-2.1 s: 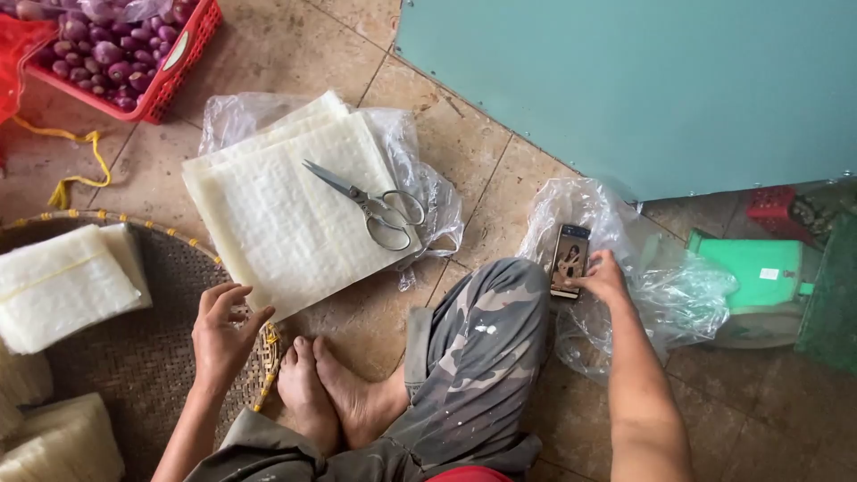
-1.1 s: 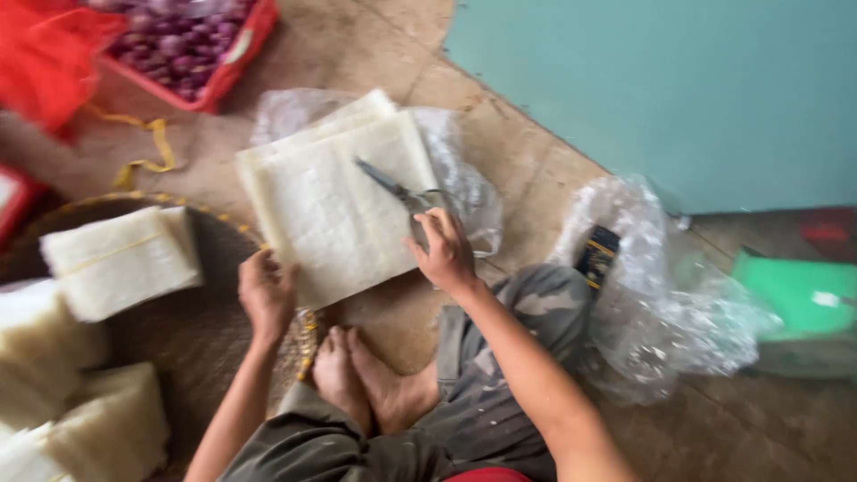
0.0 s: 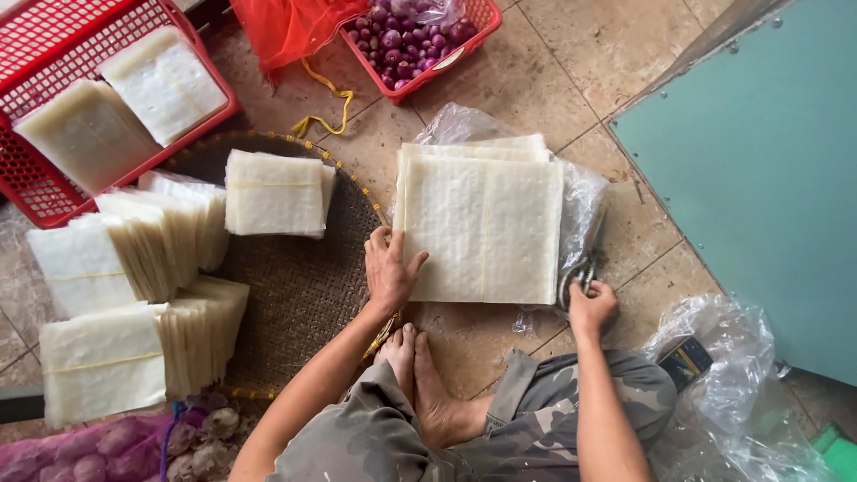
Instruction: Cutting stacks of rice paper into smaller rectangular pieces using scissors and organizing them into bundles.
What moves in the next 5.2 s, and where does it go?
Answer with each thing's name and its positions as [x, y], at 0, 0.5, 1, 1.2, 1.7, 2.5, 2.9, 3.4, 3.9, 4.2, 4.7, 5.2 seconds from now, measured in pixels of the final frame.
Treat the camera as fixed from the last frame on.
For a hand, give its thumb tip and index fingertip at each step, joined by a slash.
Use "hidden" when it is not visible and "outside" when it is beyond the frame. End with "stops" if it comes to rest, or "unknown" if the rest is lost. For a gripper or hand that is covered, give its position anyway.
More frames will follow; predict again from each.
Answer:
metal scissors: [585, 265] [593, 298] stops
stack of rice paper sheets: [482, 229] [487, 236] [495, 247] [495, 257] [511, 281] [499, 280] [513, 258] [503, 259] [500, 264] [499, 260] [485, 248] [499, 275]
yellow rubber band: [483, 230] [488, 236] [491, 245] [487, 255] [503, 267] hidden hidden hidden hidden hidden hidden hidden
left hand: [427, 255]/[405, 234] [433, 254]/[409, 242] [434, 262]/[422, 227] [436, 261]/[432, 245] [449, 271]/[439, 257] [409, 275]/[420, 257] [435, 269]/[439, 250] [435, 279]/[435, 261] [437, 287]/[435, 269] [437, 288]/[439, 272] [423, 285]/[429, 269] [424, 311]/[432, 293]
right hand: [574, 281]/[589, 282] [532, 259]/[561, 251] [524, 284]/[561, 269] [514, 295]/[556, 281] [547, 316]/[559, 295] [546, 283]/[545, 270] [540, 265]/[559, 239] [497, 265]/[501, 258] [519, 256]/[524, 249] [520, 247]/[527, 251] [611, 247]/[617, 202] [613, 266]/[639, 174]

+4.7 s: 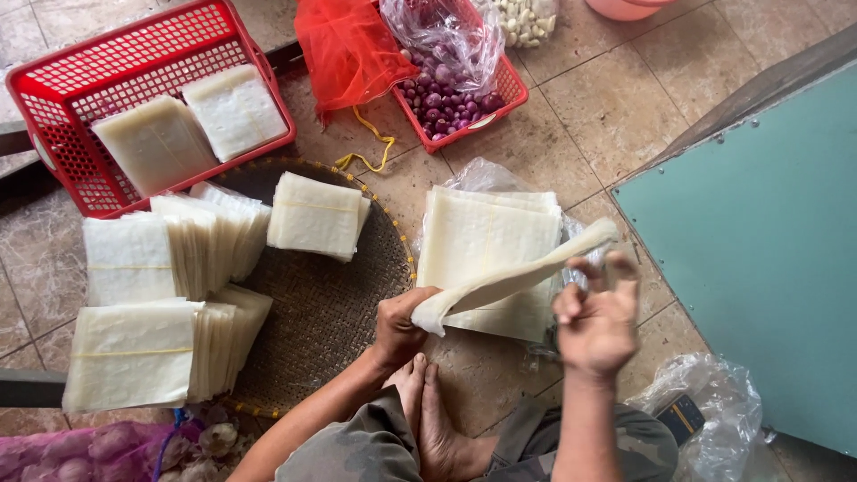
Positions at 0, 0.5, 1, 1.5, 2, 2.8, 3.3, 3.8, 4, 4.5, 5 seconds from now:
stack of rice paper sheets: [512, 278] [517, 305] [504, 291] [501, 312] [507, 406] [503, 397] [516, 401] [479, 267] [472, 262] [484, 264] [492, 267]
yellow rubber band: hidden hidden hidden hidden [522, 348] [545, 346] [559, 345] [606, 359] [627, 344] stops
left hand: [440, 314]/[449, 299] [439, 338]/[450, 321] [424, 317]/[420, 294] [451, 305]/[451, 304] [448, 398]/[465, 383] [446, 384]/[458, 372] [446, 381]/[449, 373] [439, 255]/[427, 256] [432, 250]/[418, 250] [438, 285]/[412, 256] [449, 285]/[428, 247]
right hand: [617, 293]/[623, 255] [619, 308]/[642, 234] [738, 315]/[713, 276] [571, 341]/[570, 336] [595, 362]/[599, 346] [584, 376]/[584, 371] [581, 346]/[580, 347] [603, 349]/[609, 351] [625, 340]/[636, 342] [530, 305]/[559, 290] [527, 318]/[557, 300]

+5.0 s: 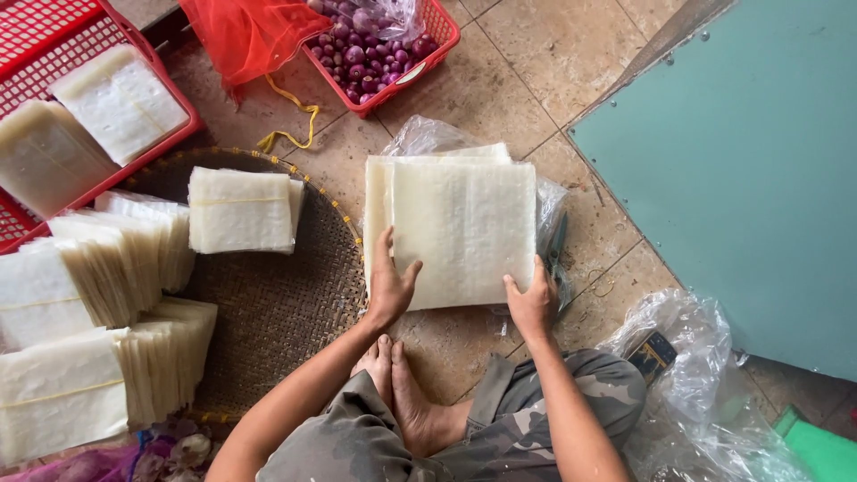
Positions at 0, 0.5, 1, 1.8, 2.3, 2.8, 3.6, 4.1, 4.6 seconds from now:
metal scissors: [558, 254] [558, 254] [558, 254] [558, 254] [558, 254] [558, 254] [558, 254] [555, 269] [566, 280]
stack of rice paper sheets: [463, 234] [466, 236] [467, 237] [464, 240] [473, 236] [479, 237] [462, 239] [431, 243] [427, 247]
left hand: [420, 262]/[392, 225] [426, 268]/[406, 245] [435, 276]/[408, 249] [427, 268]/[406, 256] [421, 271]/[410, 249] [438, 277]/[423, 253] [422, 269]/[411, 254] [391, 275]/[381, 262] [384, 276]/[378, 258]
right hand: [507, 280]/[535, 257] [506, 285]/[534, 261] [506, 286]/[534, 262] [506, 288]/[533, 265] [504, 285]/[531, 263] [506, 286]/[533, 264] [505, 289]/[528, 267] [541, 293]/[555, 289] [560, 287]/[560, 287]

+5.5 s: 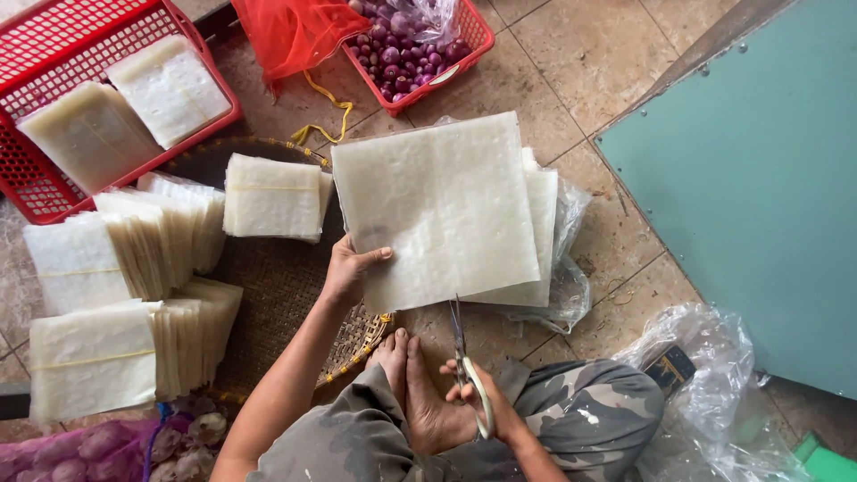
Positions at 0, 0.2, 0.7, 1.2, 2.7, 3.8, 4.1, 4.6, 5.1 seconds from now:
metal scissors: [463, 359] [462, 345] [463, 342] [464, 340] [462, 302] [471, 256] [486, 249] [506, 248] [475, 345]
stack of rice paper sheets: [437, 212] [444, 219] [448, 222] [456, 233] [450, 272] [424, 267] [431, 270] [442, 238] [421, 237]
left hand: [386, 254]/[380, 240] [390, 260]/[385, 246] [396, 262]/[392, 247] [405, 273]/[401, 258] [411, 291]/[402, 275] [414, 288]/[405, 273] [419, 295]/[412, 276] [413, 284]/[401, 280] [377, 267]/[374, 261]
right hand: [457, 387]/[448, 364] [456, 366]/[444, 347] [454, 365]/[454, 376] [455, 361]/[451, 372] [462, 302]/[448, 342] [466, 255]/[463, 285] [445, 269]/[455, 264] [455, 268]/[471, 268] [471, 371]/[462, 356]

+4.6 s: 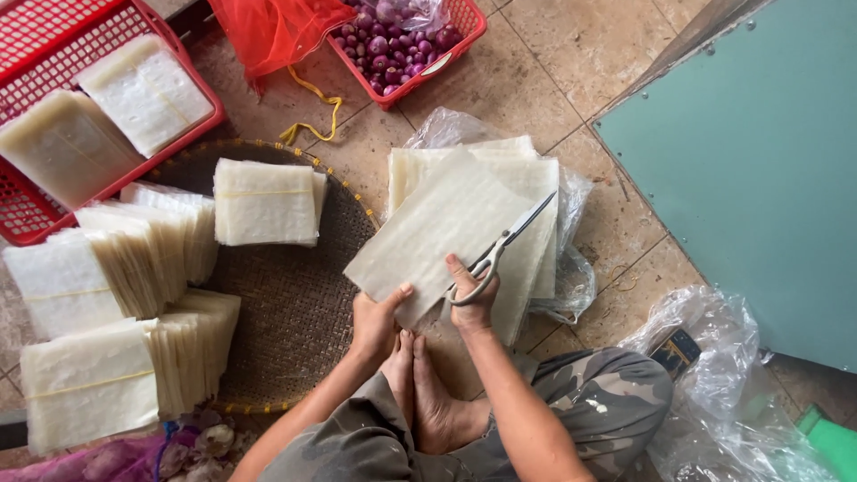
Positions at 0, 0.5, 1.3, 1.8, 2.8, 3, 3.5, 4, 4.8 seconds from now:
metal scissors: [502, 242] [476, 343] [456, 326] [457, 324] [458, 311] [452, 308] [449, 281] [511, 278] [486, 253]
stack of rice paper sheets: [437, 234] [416, 235] [437, 249] [438, 248] [438, 274] [429, 273] [402, 274] [410, 268] [446, 260]
small rectangular stack of rice paper: hidden hidden hidden hidden hidden hidden [479, 257] [479, 257] [450, 252]
left hand: [409, 283]/[397, 280] [372, 268]/[369, 262] [391, 279]/[387, 271] [391, 280]/[387, 273] [405, 296]/[394, 284] [400, 293]/[390, 281] [395, 293]/[386, 279] [406, 285]/[397, 273] [450, 270]/[410, 235]
right hand: [451, 264]/[467, 263] [472, 368]/[462, 353] [457, 342]/[442, 335] [454, 346]/[445, 335] [450, 306]/[440, 332] [443, 311]/[444, 340] [451, 265]/[434, 317] [479, 284]/[491, 290] [470, 269]/[489, 272]

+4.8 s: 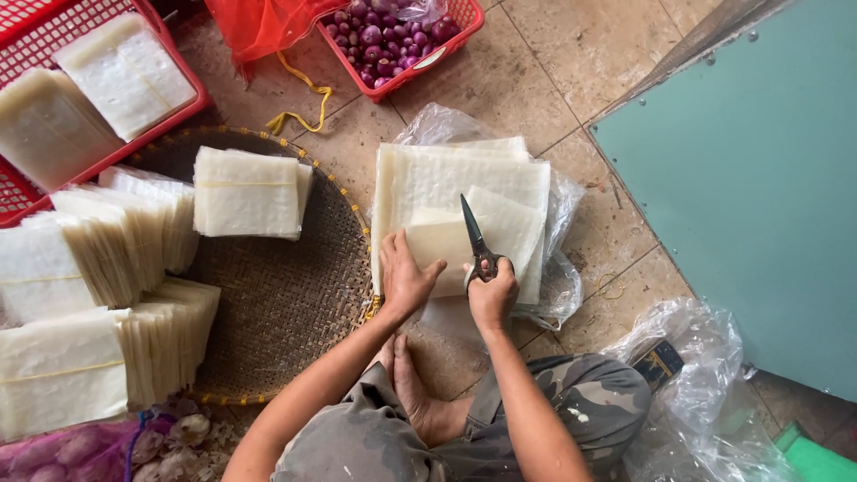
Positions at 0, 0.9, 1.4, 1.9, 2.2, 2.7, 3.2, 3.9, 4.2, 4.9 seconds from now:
metal scissors: [479, 249] [517, 253] [519, 313] [488, 322] [469, 331] [476, 242] [473, 242] [508, 343] [449, 348] [443, 332]
stack of rice paper sheets: [439, 254] [272, 303] stops
rectangular half stack of rice paper: [506, 241] [506, 241] [477, 265] [459, 264] [434, 274] [400, 277] [395, 275] [388, 253] [407, 249] [422, 256]
small rectangular stack of rice paper: [445, 246] [271, 303] stops
left hand: [444, 264]/[404, 229] [268, 316]/[223, 307] [421, 330]/[419, 299] [421, 325]/[418, 307] [402, 308]/[392, 298] [379, 302]/[362, 295] [373, 290]/[362, 286] [354, 272]/[348, 264] [367, 263]/[362, 255] [382, 268]/[379, 261]
right hand: [463, 264]/[482, 268] [487, 259]/[499, 259] [494, 323]/[507, 330] [456, 326]/[467, 328] [450, 327]/[453, 324] [479, 257]/[483, 266] [476, 254]/[479, 264] [507, 349]/[487, 363] [450, 366]/[430, 356] [430, 348]/[438, 368]

